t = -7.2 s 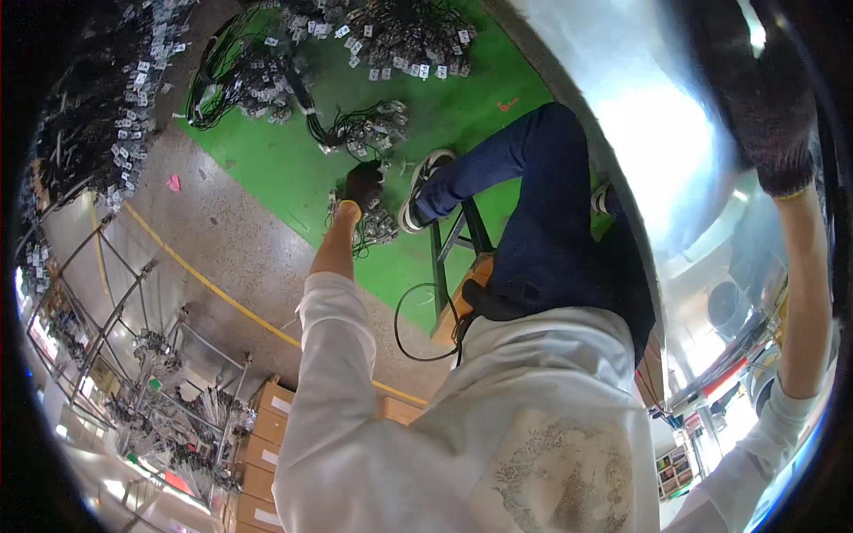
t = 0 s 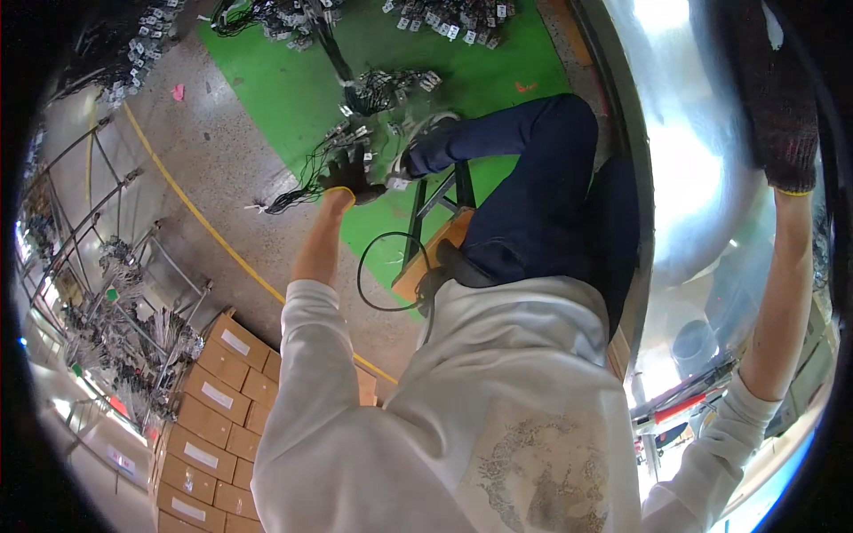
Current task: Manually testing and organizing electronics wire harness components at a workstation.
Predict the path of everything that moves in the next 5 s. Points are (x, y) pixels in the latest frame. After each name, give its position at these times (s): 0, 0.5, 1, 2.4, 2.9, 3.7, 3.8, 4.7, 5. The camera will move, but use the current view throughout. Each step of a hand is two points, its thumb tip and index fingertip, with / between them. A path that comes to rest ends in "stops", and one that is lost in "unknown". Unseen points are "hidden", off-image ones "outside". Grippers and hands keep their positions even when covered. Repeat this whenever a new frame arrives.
tied bundle of black wires with small metal motors: (317, 171) (317, 171) (331, 182) hidden hidden (776, 241) (799, 213) (777, 235) (780, 278)
left hand: (373, 196)/(351, 147) (297, 198)/(309, 210) (284, 176)/(305, 183) unknown

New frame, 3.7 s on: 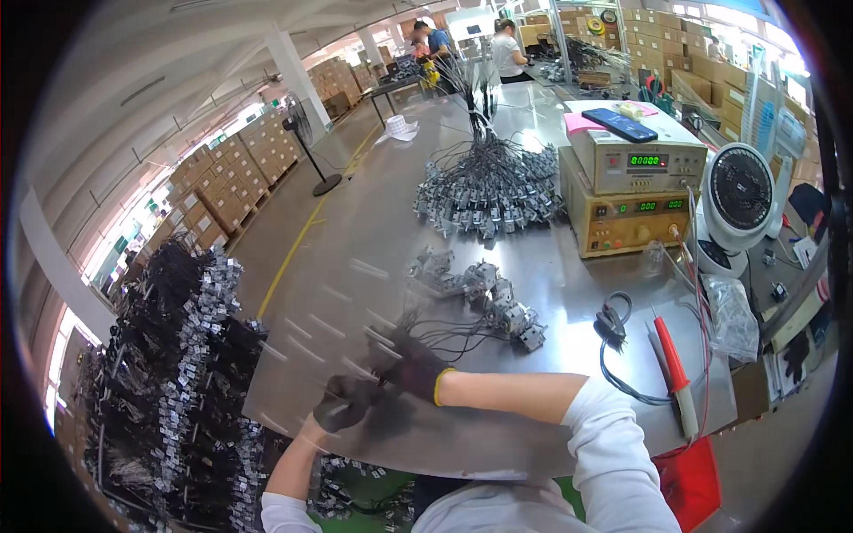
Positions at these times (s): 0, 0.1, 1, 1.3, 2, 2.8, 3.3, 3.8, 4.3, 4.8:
tied bundle of black wires with small metal motors: (433, 333) (394, 336) (429, 335) (463, 312) (449, 294) (448, 299) (457, 302) (437, 310) stops
left hand: (359, 400)/(369, 398) (337, 404)/(342, 402) (372, 381)/(384, 376) (401, 348)/(411, 337) (388, 287)/(387, 285) (390, 290)/(393, 289) (390, 293)/(394, 290) (383, 294)/(386, 289) (367, 287)/(357, 283) (371, 287)/(367, 279)
right hand: (377, 382)/(372, 377) (352, 388)/(345, 382) (398, 374)/(401, 368) (441, 369)/(432, 347) (508, 346)/(503, 286) (509, 360)/(490, 320) (445, 429)/(421, 389) (504, 391)/(502, 334) (532, 361)/(533, 322) (533, 362)/(512, 345)

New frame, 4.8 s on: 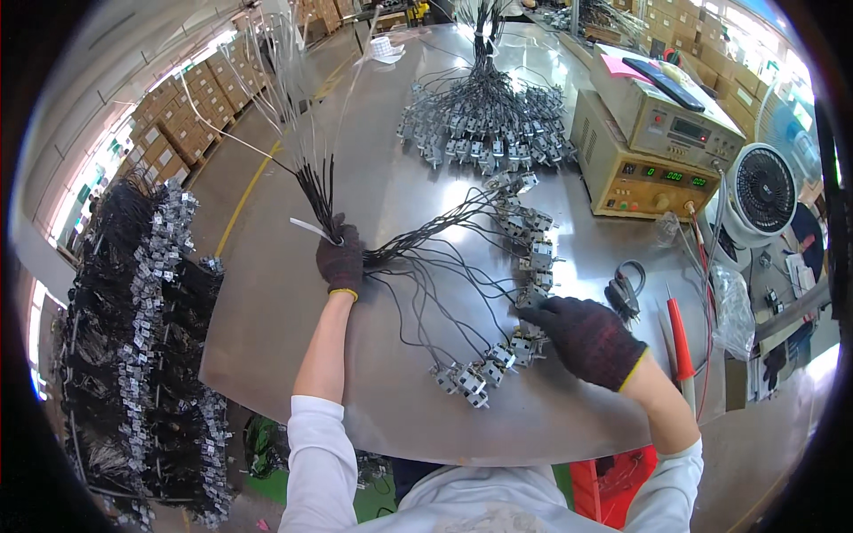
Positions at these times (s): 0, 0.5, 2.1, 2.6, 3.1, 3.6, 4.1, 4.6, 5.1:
tied bundle of black wires with small metal motors: (433, 260) (430, 259) (426, 275) (405, 258) (420, 261) (417, 257) (427, 266) (422, 267) (422, 260)
left hand: (346, 227)/(342, 217) (349, 228)/(347, 219) (382, 245)/(371, 249) (491, 370)/(508, 332) (497, 405)/(523, 331) (488, 403)/(510, 350) (449, 393)/(465, 369) (457, 359)/(481, 321) (466, 361)/(485, 313)
right hand: (545, 341)/(523, 318) (490, 363)/(489, 349) (517, 369)/(478, 352) (519, 352)/(508, 314) (554, 313)/(560, 286) (520, 309)/(534, 273) (526, 321)/(529, 290) (547, 324)/(540, 303) (531, 275)/(530, 241)

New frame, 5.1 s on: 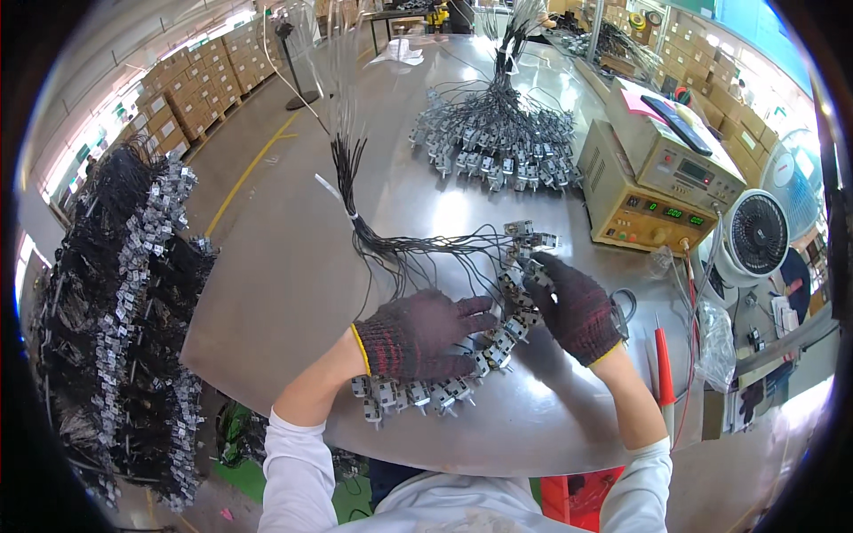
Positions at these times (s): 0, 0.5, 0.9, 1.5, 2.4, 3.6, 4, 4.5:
left hand: (466, 364)/(489, 320) (464, 362)/(488, 321) (464, 361)/(487, 318) (459, 366)/(488, 319) (452, 376)/(485, 340) (459, 380)/(493, 339) stops
right hand: (535, 289)/(537, 257) (563, 213)/(561, 198) (529, 284)/(521, 262) (521, 293)/(503, 267) (534, 317)/(522, 290) (548, 241)/(550, 218) (550, 259)/(555, 253) (544, 210)/(549, 196)

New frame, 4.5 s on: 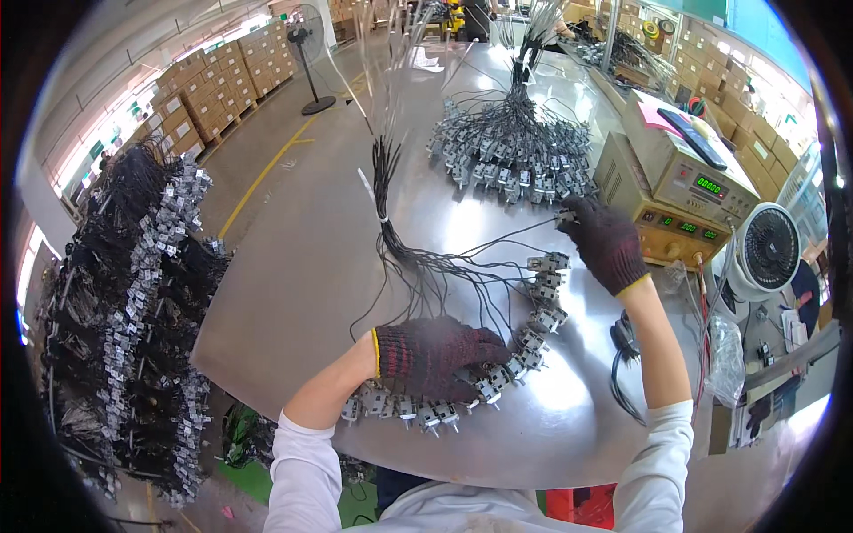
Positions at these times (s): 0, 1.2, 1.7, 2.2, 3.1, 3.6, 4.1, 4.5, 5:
tied bundle of black wires with small metal motors: (446, 280) (441, 275) (439, 281) (451, 276) (440, 274) (441, 290) (448, 295) (453, 306) (443, 327)
left hand: (469, 397)/(505, 356) (472, 395)/(508, 353) (469, 397)/(505, 355) (474, 399)/(511, 352) (469, 391)/(501, 352) (374, 269)/(405, 247) (427, 283)/(447, 260) (437, 288)/(456, 269) (432, 298)/(451, 288)
right hand: (561, 224)/(566, 210) (543, 271)/(534, 262) (552, 264)/(551, 247) (549, 269)/(547, 243) (538, 258)/(535, 243) (536, 267)/(533, 241) (534, 273)/(528, 250) (544, 285)/(540, 262) (608, 325)/(617, 292)

